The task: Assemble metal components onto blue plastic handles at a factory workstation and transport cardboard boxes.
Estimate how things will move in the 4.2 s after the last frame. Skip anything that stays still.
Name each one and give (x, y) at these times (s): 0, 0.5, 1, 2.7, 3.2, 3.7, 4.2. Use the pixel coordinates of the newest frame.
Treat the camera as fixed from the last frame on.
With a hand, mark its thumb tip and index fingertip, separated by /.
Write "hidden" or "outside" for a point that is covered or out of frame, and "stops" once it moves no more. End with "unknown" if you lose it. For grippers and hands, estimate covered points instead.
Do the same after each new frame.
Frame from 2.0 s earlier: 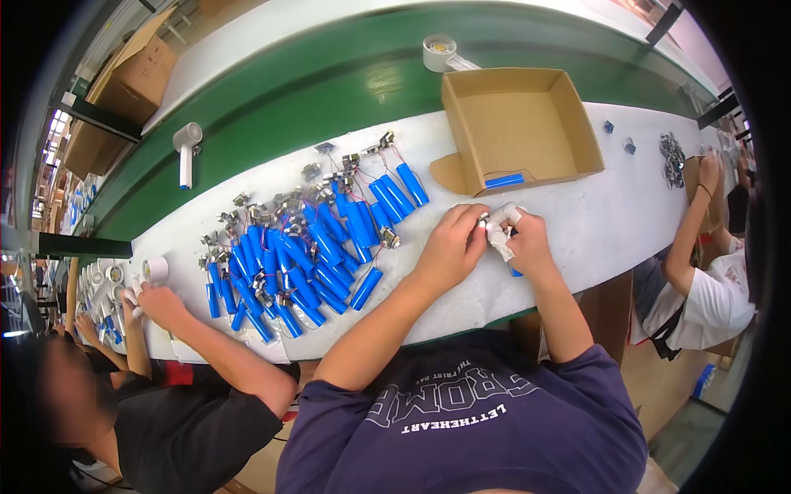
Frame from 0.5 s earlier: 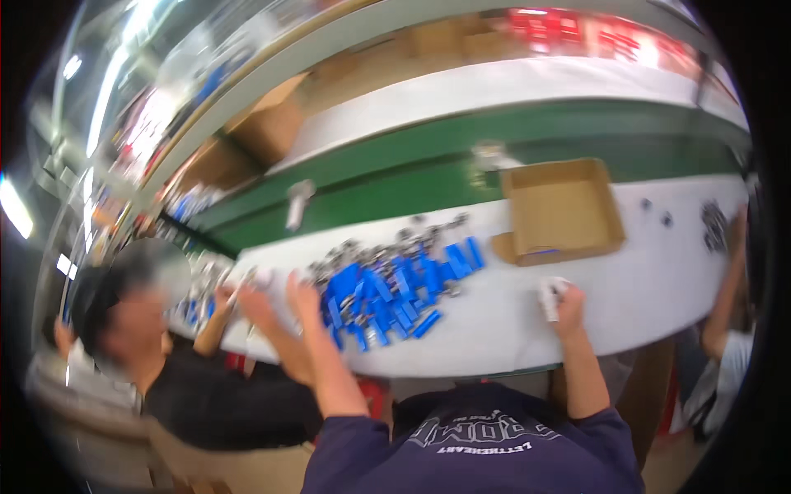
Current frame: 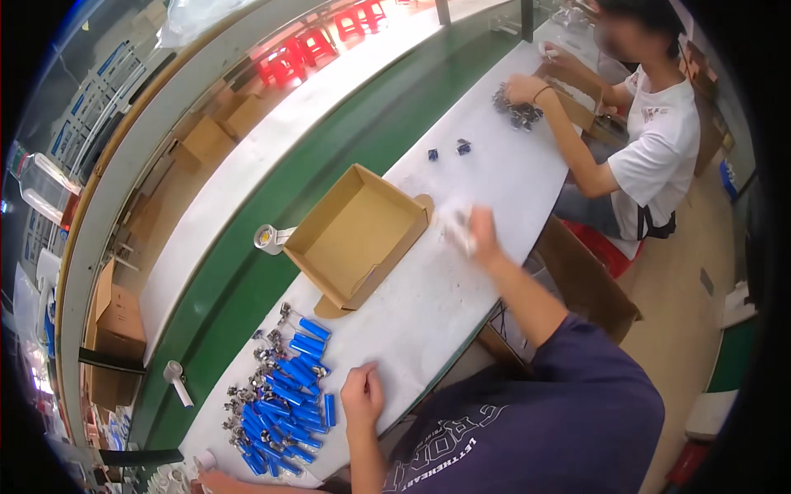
blue cylinder with wired metal component: (372, 281) (372, 281) (372, 281) (420, 325) (412, 332) (429, 332) (426, 325)
left hand: (375, 373)/(379, 368) (384, 364)/(387, 354) (420, 328)/(412, 317) (422, 334)/(414, 327) (415, 342)/(414, 342) (387, 324)/(386, 321) (381, 323)/(379, 319)
right hand: (443, 224)/(440, 220) (472, 154)/(473, 145) (418, 323)/(409, 303) (445, 262)/(415, 288) (423, 327)/(403, 311) (399, 327)/(398, 330) (396, 323)/(395, 321)

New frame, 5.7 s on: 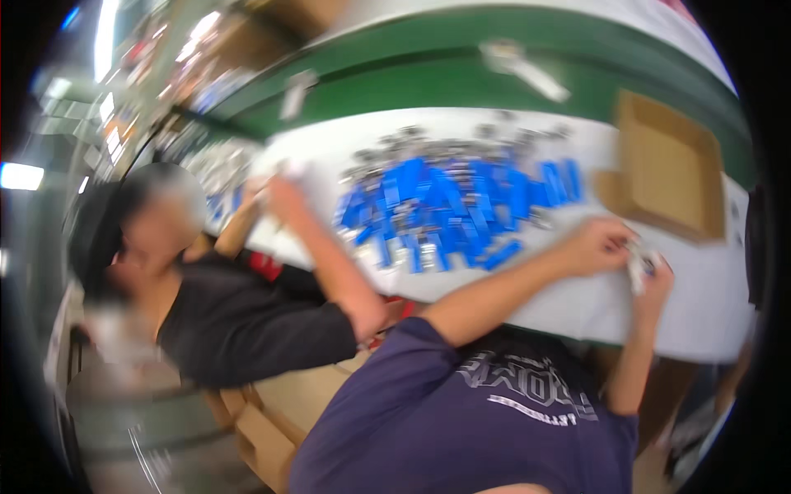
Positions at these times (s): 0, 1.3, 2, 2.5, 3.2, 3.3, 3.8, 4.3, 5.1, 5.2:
right hand: (634, 255)/(636, 251) (640, 245)/(642, 236) (639, 248)/(641, 239) (639, 249)/(643, 248) (637, 247)/(640, 244) (638, 247)/(641, 244) (638, 246)/(639, 246) (635, 247)/(637, 247) (622, 254)/(628, 246) (621, 254)/(627, 248)

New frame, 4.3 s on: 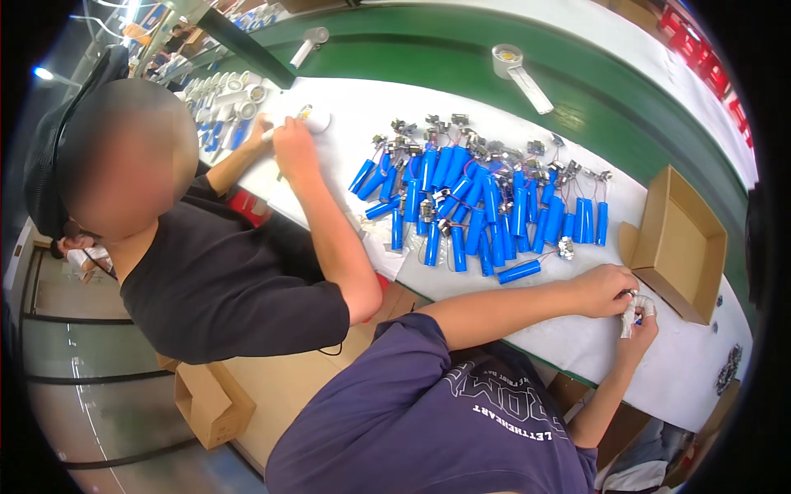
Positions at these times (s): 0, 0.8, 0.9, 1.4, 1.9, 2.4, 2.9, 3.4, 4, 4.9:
blue cylinder with wired metal component: (638, 319) (631, 322) (630, 323) (626, 320) (630, 343) (629, 328) (630, 323) (611, 310) (447, 245) hidden
left hand: (625, 303)/(631, 296) (620, 297)/(629, 285) (618, 297)/(628, 286) (616, 298)/(627, 289) (621, 300)/(634, 292) (617, 306)/(622, 298) (616, 304)/(622, 298) (629, 282)/(639, 274) (459, 237)/(473, 222) (432, 144)/(432, 141)
right hand: (630, 303)/(632, 304) (619, 305)/(627, 300) (618, 305)/(626, 302) (615, 306)/(623, 305) (640, 315)/(639, 307) (626, 315)/(625, 311) (624, 315)/(622, 310) (647, 310)/(631, 301) (622, 297)/(621, 295) (625, 290)/(623, 283)

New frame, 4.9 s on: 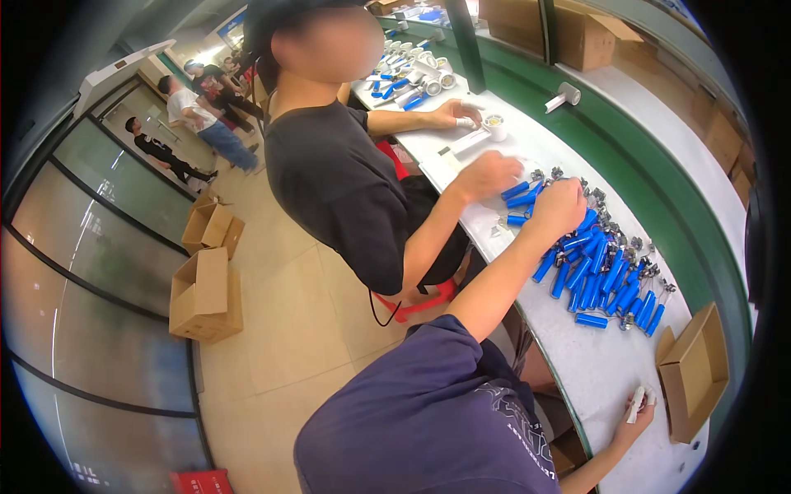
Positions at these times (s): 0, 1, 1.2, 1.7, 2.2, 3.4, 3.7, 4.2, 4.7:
left hand: (576, 196)/(575, 194) (548, 172)/(539, 146) (612, 219)/(624, 212) (631, 414)/(638, 411) (618, 427)/(629, 425) (609, 426)/(609, 423) (612, 424)/(611, 424) (619, 419)/(619, 419) (638, 397)/(635, 401)
right hand: (640, 391)/(641, 385) (642, 396)/(643, 389) (639, 399)/(634, 399) (640, 408)/(638, 415) (650, 400)/(658, 384) (675, 451)/(675, 451) unknown

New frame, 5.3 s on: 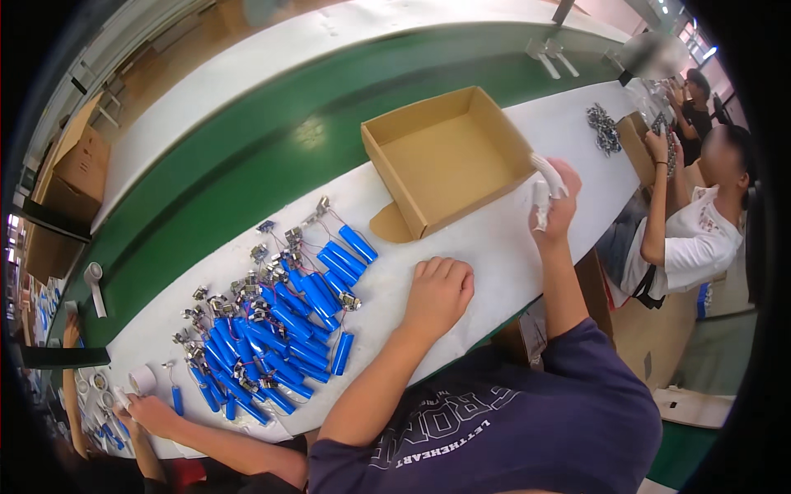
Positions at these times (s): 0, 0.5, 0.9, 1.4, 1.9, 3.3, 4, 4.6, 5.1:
shallow open cardboard box: (447, 161) (441, 179) (441, 154) (447, 159) (446, 151) (434, 159) stops
small dark circuit board: (476, 245) (480, 226) stops
small dark circuit board: (482, 256) (491, 241) stops
left hand: (464, 277)/(464, 272) (464, 284)/(470, 274) (460, 273)/(468, 259) (469, 290)/(470, 284) (471, 291)/(479, 277) (464, 229)/(469, 201) (366, 363)/(356, 341) (410, 380)/(402, 372) (363, 413)/(353, 411)
right hand: (529, 184)/(531, 168) (470, 222)/(478, 222) (475, 183)/(480, 162) (528, 173)/(530, 152) (533, 175)/(538, 152) (498, 319)/(516, 297) (492, 343)/(493, 325) (439, 299)/(441, 277) (399, 289)/(390, 283)

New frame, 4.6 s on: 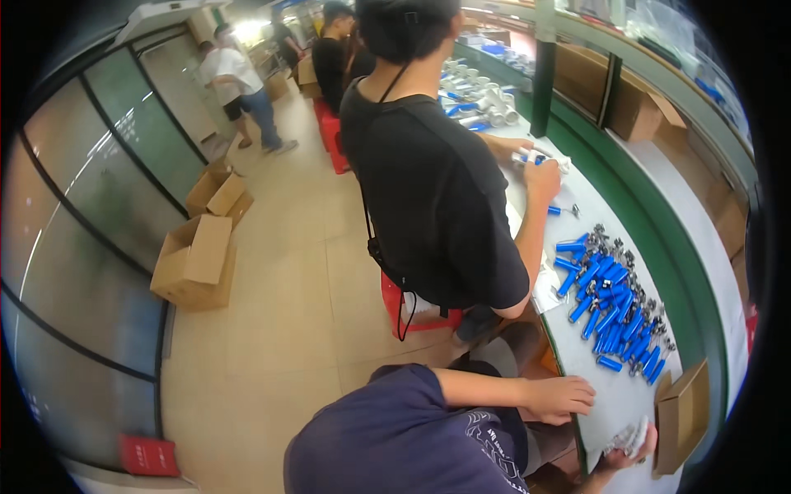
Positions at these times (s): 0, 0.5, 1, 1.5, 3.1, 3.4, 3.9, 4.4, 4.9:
left hand: (562, 416)/(580, 409) (469, 369)/(466, 359) (484, 359)/(483, 352) (452, 334)/(454, 339) (379, 348)/(386, 355) (385, 432)/(386, 437) (388, 459)/(385, 462) (375, 478)/(378, 481) (252, 387)/(260, 389)
right hand: (627, 430)/(646, 425) (620, 405)/(623, 399) (617, 405)/(618, 401) (616, 414)/(622, 406) (606, 390)/(611, 382) (585, 154)/(589, 158) (431, 352)/(431, 347) (368, 337)/(373, 331) (382, 289)/(387, 293)

